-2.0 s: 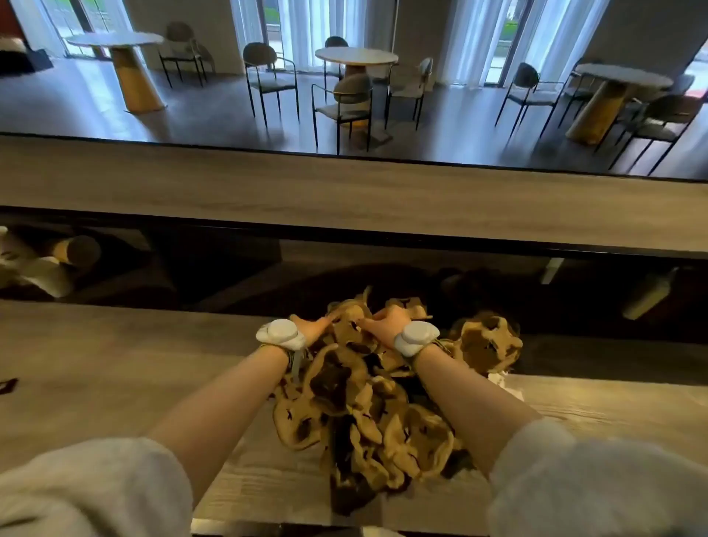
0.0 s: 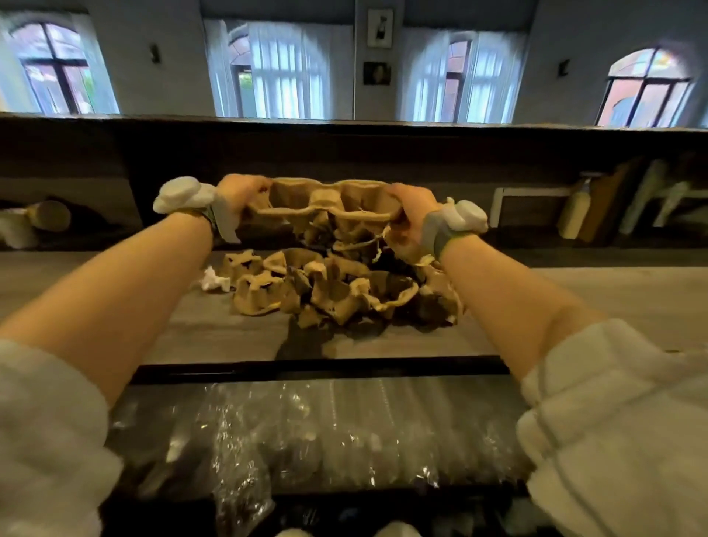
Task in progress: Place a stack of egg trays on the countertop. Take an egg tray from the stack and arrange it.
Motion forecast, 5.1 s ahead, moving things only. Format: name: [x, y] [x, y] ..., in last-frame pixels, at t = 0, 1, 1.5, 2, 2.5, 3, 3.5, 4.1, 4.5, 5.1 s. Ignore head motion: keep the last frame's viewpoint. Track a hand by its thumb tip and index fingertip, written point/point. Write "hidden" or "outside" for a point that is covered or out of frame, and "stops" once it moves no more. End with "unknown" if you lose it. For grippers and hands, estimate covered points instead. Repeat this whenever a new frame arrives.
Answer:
double pulp tray: [326, 206] [361, 329] [348, 325] [356, 328] [357, 319] stops
single pulp tray: [389, 291] [389, 291] [389, 291] [372, 285] [373, 265] [390, 305] stops
single pulp tray: [337, 292] [337, 292] [337, 292] [337, 292] [337, 292] [337, 292] [337, 292] [317, 276] [316, 288] [329, 303]
left hand: [271, 186]/[280, 192] [315, 307]/[314, 319] [303, 305]/[299, 316] [312, 302]/[309, 313] [309, 300]/[306, 319] [313, 294]/[310, 311] [297, 257]/[290, 301] [304, 247]/[300, 266] [313, 275]/[302, 275] [309, 277]/[299, 286]
right hand: [382, 192]/[387, 199] [410, 299]/[415, 304] [404, 263]/[408, 278] [399, 282]/[403, 291] [391, 261]/[397, 270] [404, 283]/[401, 287] [405, 286]/[414, 305] [406, 285]/[411, 299] [406, 286]/[409, 300] [418, 296]/[418, 303]

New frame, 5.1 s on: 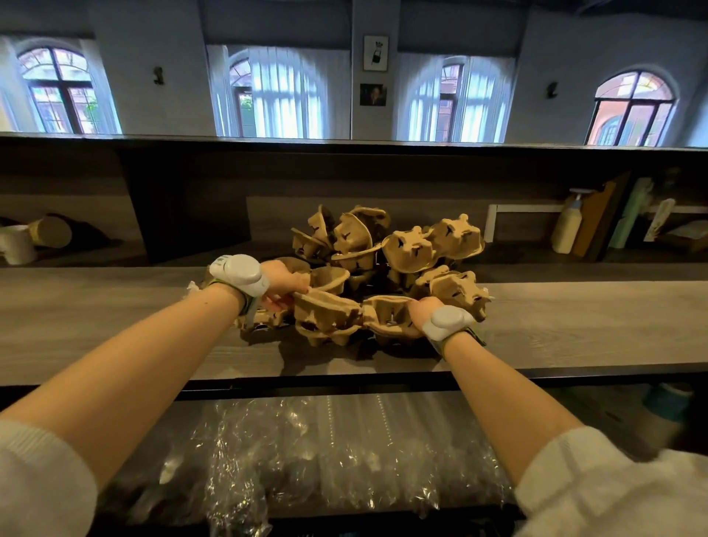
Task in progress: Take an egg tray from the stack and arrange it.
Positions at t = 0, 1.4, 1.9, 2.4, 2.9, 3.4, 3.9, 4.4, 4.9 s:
single pulp tray: [327, 313] [316, 323] [316, 323] [316, 323] [316, 323] [316, 323] hidden hidden hidden
double pulp tray: [313, 276] [304, 274] [315, 277] [318, 260] [319, 253] [346, 293] [337, 324] [348, 318] [347, 321]
left hand: [308, 289]/[298, 298] [279, 263]/[261, 258] [282, 260]/[266, 265] [280, 236]/[277, 243] [273, 228]/[271, 238] [299, 280]/[302, 283] [295, 295]/[290, 300] [305, 294]/[305, 300] [324, 294]/[316, 302]
right hand: [415, 308]/[415, 314] [407, 290]/[408, 302] [407, 291]/[403, 307] [406, 295]/[402, 307] [398, 297]/[398, 304] [399, 277]/[402, 285] [395, 301]/[390, 302] [412, 280]/[414, 277] [425, 299]/[454, 279]

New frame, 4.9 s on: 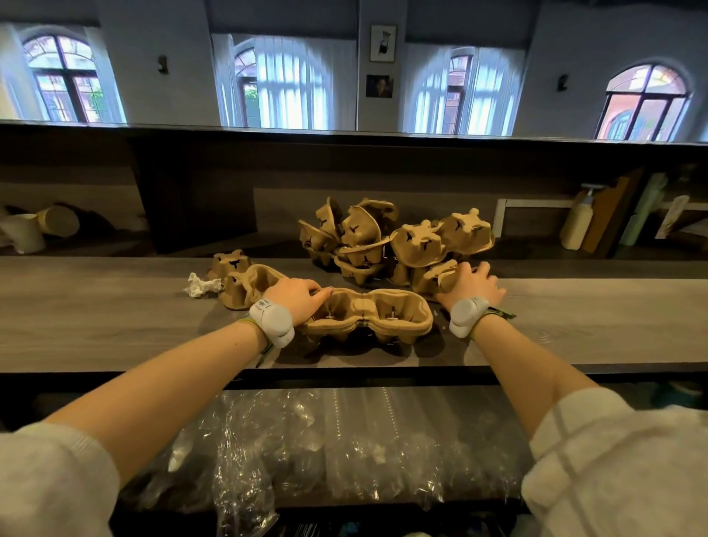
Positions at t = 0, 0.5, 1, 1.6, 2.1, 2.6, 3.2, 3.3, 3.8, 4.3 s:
single pulp tray: [459, 283] [438, 250] [398, 273] [398, 291] [403, 300] [401, 307] [396, 307] [397, 306] [393, 305] [390, 304]
single pulp tray: [261, 283] [261, 283] [261, 283] [261, 283] [277, 301] [276, 309] [329, 274] [336, 285] [332, 303] [323, 300]
double pulp tray: [231, 277] [231, 277] [231, 277] [231, 277] [231, 277] [231, 277] [231, 277] [231, 277] [231, 277] [246, 277]
left hand: [332, 287]/[324, 295] [350, 263]/[341, 287] [376, 269]/[379, 273] [282, 257]/[275, 262] [291, 291]/[287, 273] [288, 281]/[267, 290] [311, 254]/[318, 262] [319, 262]/[324, 270] [310, 283]/[313, 295] [276, 285]/[254, 263]
right hand: [434, 294]/[463, 274] [452, 228]/[454, 244] [412, 248]/[423, 260] [420, 273]/[407, 274] [420, 276]/[407, 278] [405, 284]/[405, 292] [399, 286]/[399, 291] stops

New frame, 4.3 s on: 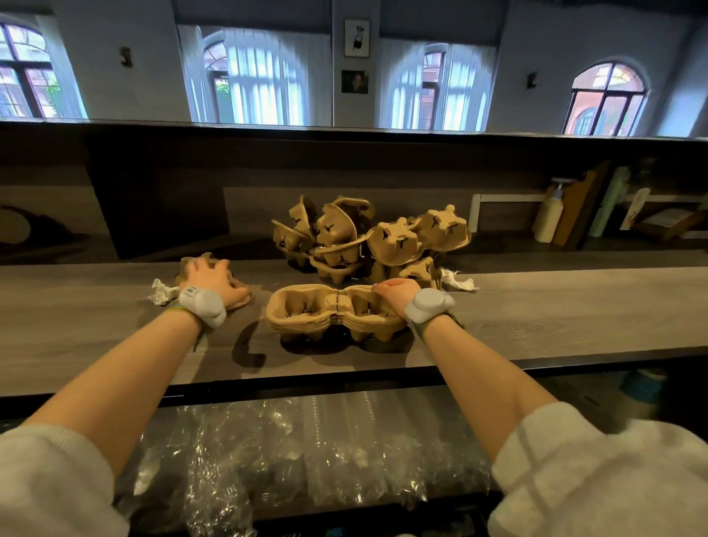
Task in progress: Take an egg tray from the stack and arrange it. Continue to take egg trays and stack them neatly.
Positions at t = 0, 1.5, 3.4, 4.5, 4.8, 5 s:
double pulp tray: [216, 282] [272, 263] [333, 276] [336, 301] stops
left hand: [249, 289]/[225, 266] [290, 264]/[274, 246] [286, 256]/[296, 260] [306, 282]/[287, 293] stops
right hand: [374, 285]/[375, 289] [371, 282]/[369, 291] [388, 268]/[397, 275] [379, 251]/[416, 225] [370, 266]/[397, 213] [371, 264]/[393, 222]

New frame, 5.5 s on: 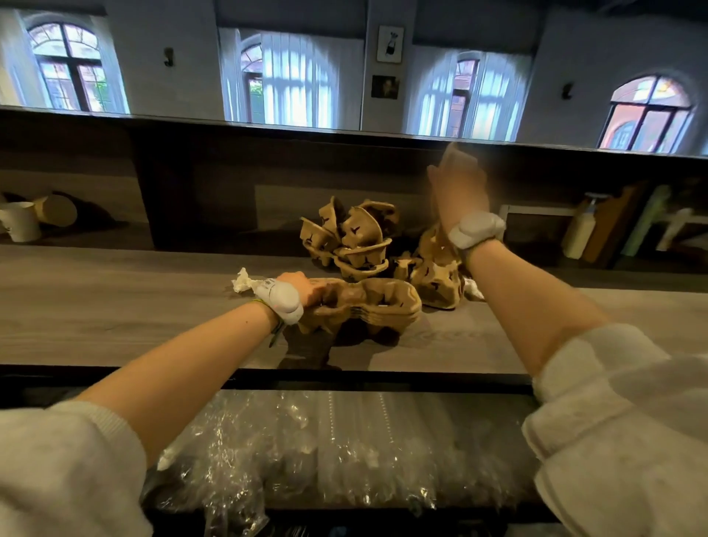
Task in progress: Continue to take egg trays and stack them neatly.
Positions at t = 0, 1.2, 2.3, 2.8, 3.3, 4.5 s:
double pulp tray: [454, 188] [359, 284] [361, 292] [361, 292] [361, 292] hidden
double pulp tray: [438, 271] [438, 271] [447, 253] [444, 250] [445, 213] [361, 280]
left hand: [322, 285]/[307, 299] [307, 264]/[299, 278] [309, 297]/[304, 290] [307, 288]/[303, 284] [312, 279]/[305, 282] [304, 268]/[305, 281]
right hand: [435, 166]/[462, 171] [419, 264]/[422, 279] [422, 279]/[453, 258] [423, 256]/[443, 252] [489, 191]/[453, 204] [417, 265]/[409, 264]

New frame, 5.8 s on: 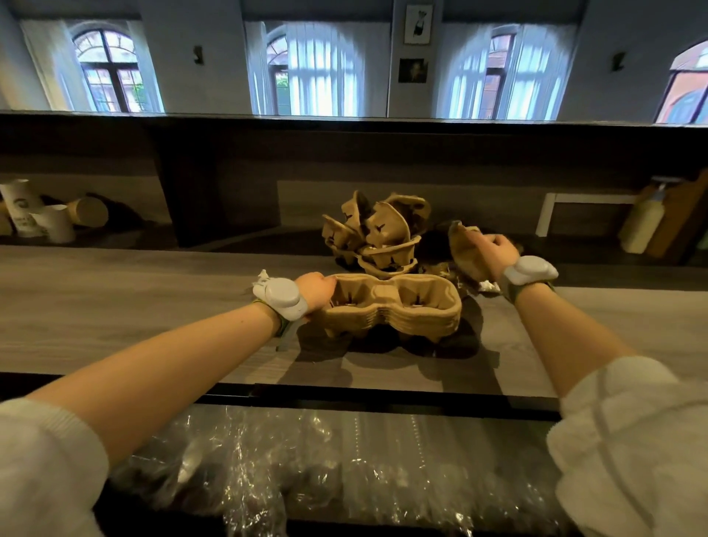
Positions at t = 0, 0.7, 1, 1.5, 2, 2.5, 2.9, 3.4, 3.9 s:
single pulp tray: [470, 251] [428, 263] [424, 271] [426, 291] stops
single pulp tray: [437, 270] [437, 270] [437, 270] [437, 270] [437, 270] [451, 276] [485, 250] [424, 261] [353, 299]
left hand: [330, 290]/[326, 288] [387, 248]/[378, 234] [391, 258]/[393, 262] [401, 284]/[375, 277] [399, 286]/[370, 272] [400, 274]/[374, 283] [391, 257]/[383, 258] [394, 234]/[389, 235] [331, 269]/[329, 278]
right hand: [465, 228]/[477, 244] [432, 239]/[435, 253] [434, 255]/[434, 251] [443, 277]/[439, 276] [437, 285]/[456, 255] [441, 283]/[458, 274] [487, 229]/[470, 245] [420, 224]/[397, 256] [415, 250]/[408, 265]

